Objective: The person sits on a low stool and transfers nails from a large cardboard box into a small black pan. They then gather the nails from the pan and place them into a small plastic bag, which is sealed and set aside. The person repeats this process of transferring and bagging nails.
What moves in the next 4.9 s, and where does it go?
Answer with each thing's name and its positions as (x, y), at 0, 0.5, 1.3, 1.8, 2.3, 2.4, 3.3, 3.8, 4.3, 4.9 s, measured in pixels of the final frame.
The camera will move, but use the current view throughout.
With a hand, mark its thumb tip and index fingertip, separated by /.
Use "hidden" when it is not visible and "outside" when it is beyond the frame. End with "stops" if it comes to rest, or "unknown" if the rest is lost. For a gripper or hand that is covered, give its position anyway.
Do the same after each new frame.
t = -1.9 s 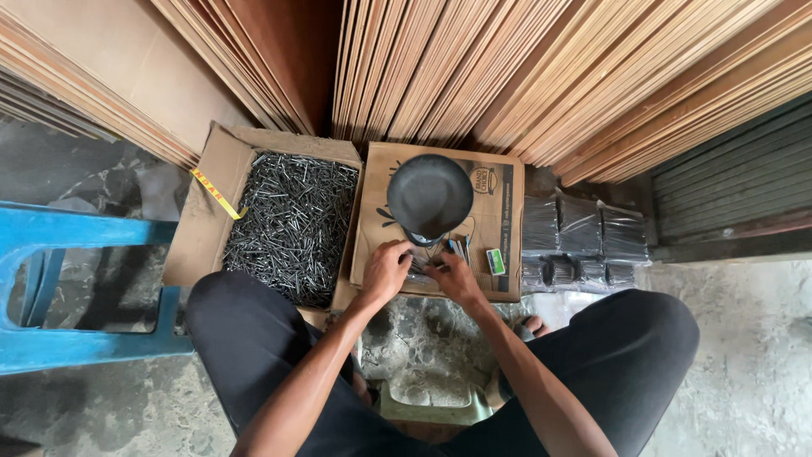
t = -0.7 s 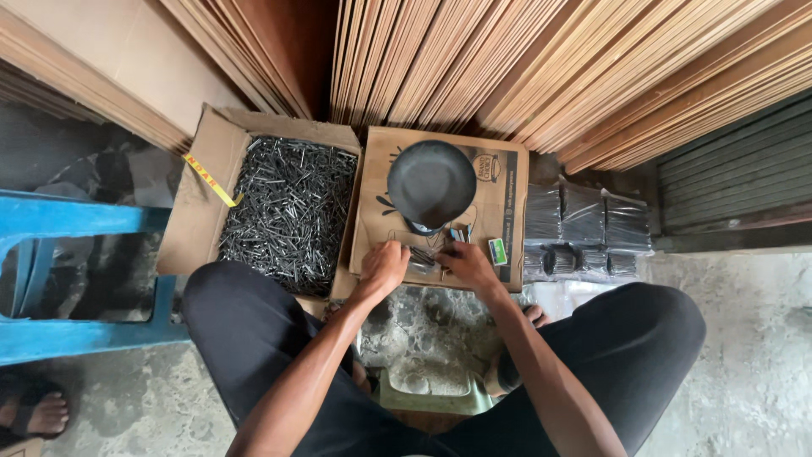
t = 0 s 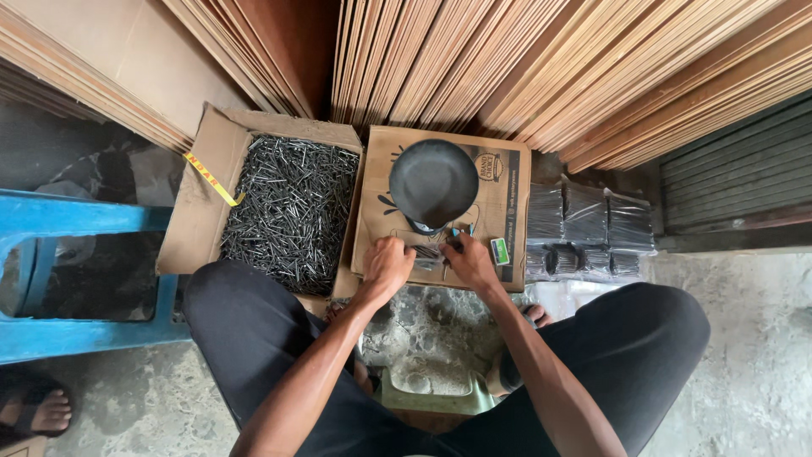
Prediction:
left hand: (412, 251)/(403, 261) (412, 255)/(402, 258) (411, 247)/(407, 247) (419, 250)/(407, 242) (412, 242)/(412, 256) (412, 243)/(412, 254) (415, 249)/(411, 251) (424, 231)/(418, 238) (401, 218)/(409, 239) (394, 221)/(406, 241)
right hand: (443, 246)/(449, 249) (442, 244)/(452, 243) (445, 250)/(448, 244) (438, 252)/(439, 243) (448, 246)/(449, 250) (441, 243)/(445, 249) (446, 256)/(454, 256) (424, 277)/(426, 257) (422, 292)/(423, 249) (417, 284)/(427, 245)

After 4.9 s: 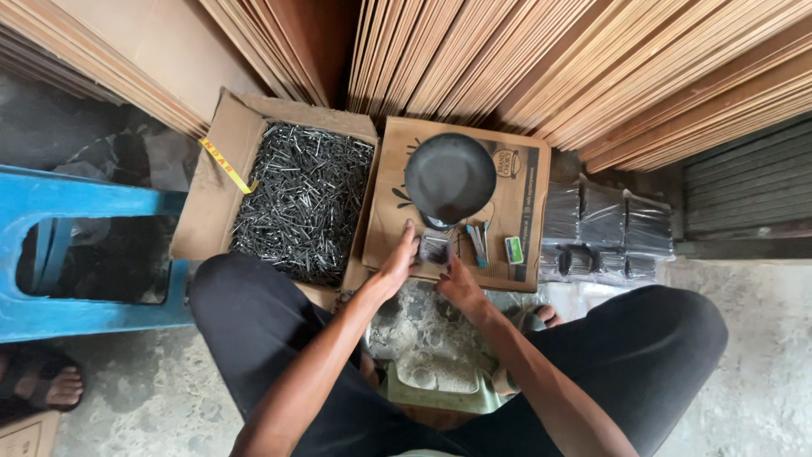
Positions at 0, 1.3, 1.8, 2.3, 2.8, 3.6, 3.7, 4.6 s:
left hand: (409, 216)/(418, 236) (428, 279)/(427, 232) (424, 267)/(427, 234) stops
right hand: (428, 280)/(438, 241) (447, 270)/(451, 233) (423, 282)/(430, 248) (431, 281)/(425, 255) (435, 282)/(428, 261) (431, 285)/(427, 263) (434, 283)/(428, 255) (445, 283)/(440, 257)

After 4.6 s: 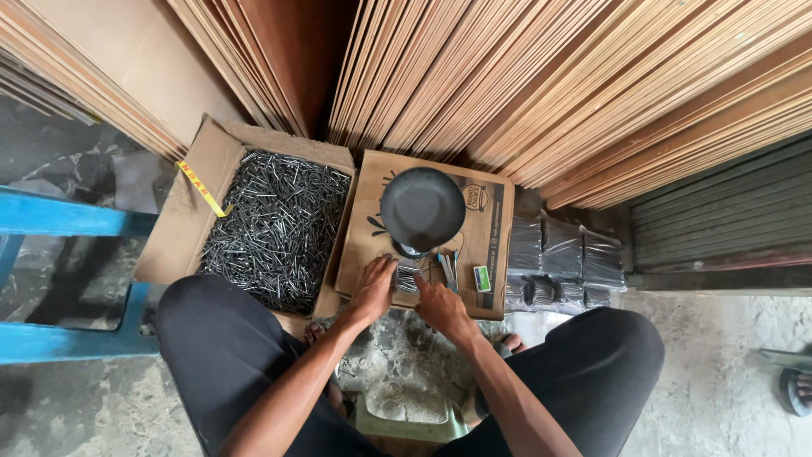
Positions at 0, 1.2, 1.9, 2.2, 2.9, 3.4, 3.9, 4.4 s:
left hand: (392, 293)/(397, 264) (394, 292)/(401, 262) (400, 297)/(403, 270) (397, 293)/(402, 270) (403, 295)/(404, 262) (403, 289)/(404, 257) (406, 291)/(405, 258) (406, 280)/(404, 268)
right hand: (418, 308)/(414, 283) (410, 296)/(420, 261) (408, 297)/(414, 268) (410, 297)/(411, 270) (406, 295)/(414, 271) (427, 302)/(436, 268) (415, 293)/(421, 266) (416, 281)/(422, 275)

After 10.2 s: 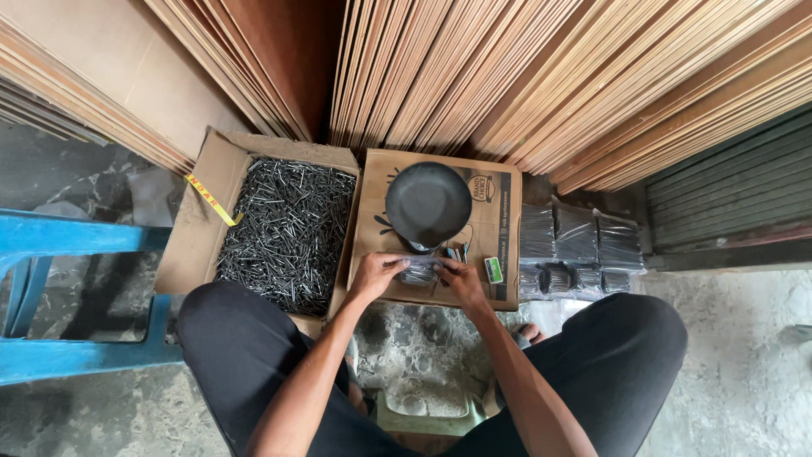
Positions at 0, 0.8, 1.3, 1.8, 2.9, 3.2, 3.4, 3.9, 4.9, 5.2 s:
left hand: (409, 265)/(410, 259) (412, 276)/(415, 261) (410, 272)/(412, 264) (405, 269)/(412, 262) (405, 274)/(410, 264) (402, 276)/(404, 271) (404, 273)/(406, 274) (406, 273)/(407, 270) (402, 280)/(405, 273) (405, 271)/(410, 270)

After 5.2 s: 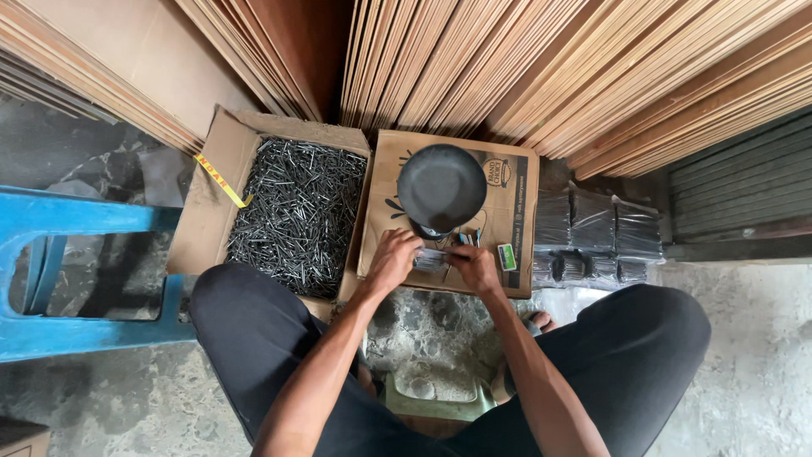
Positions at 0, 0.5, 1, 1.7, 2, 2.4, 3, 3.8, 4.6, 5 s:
small blue and silver stapler: (468, 239) (468, 239) (468, 239) (468, 239) (468, 239) (468, 239) (468, 239) (468, 239) (473, 244) (491, 247)
right hand: (443, 256)/(443, 247) (446, 252)/(444, 242) (449, 258)/(444, 257) (440, 265)/(442, 260) (437, 265)/(447, 259) (439, 264)/(440, 259) (444, 263)/(439, 254) (439, 263)/(445, 257) (478, 244)/(486, 234) (480, 259)/(492, 258)

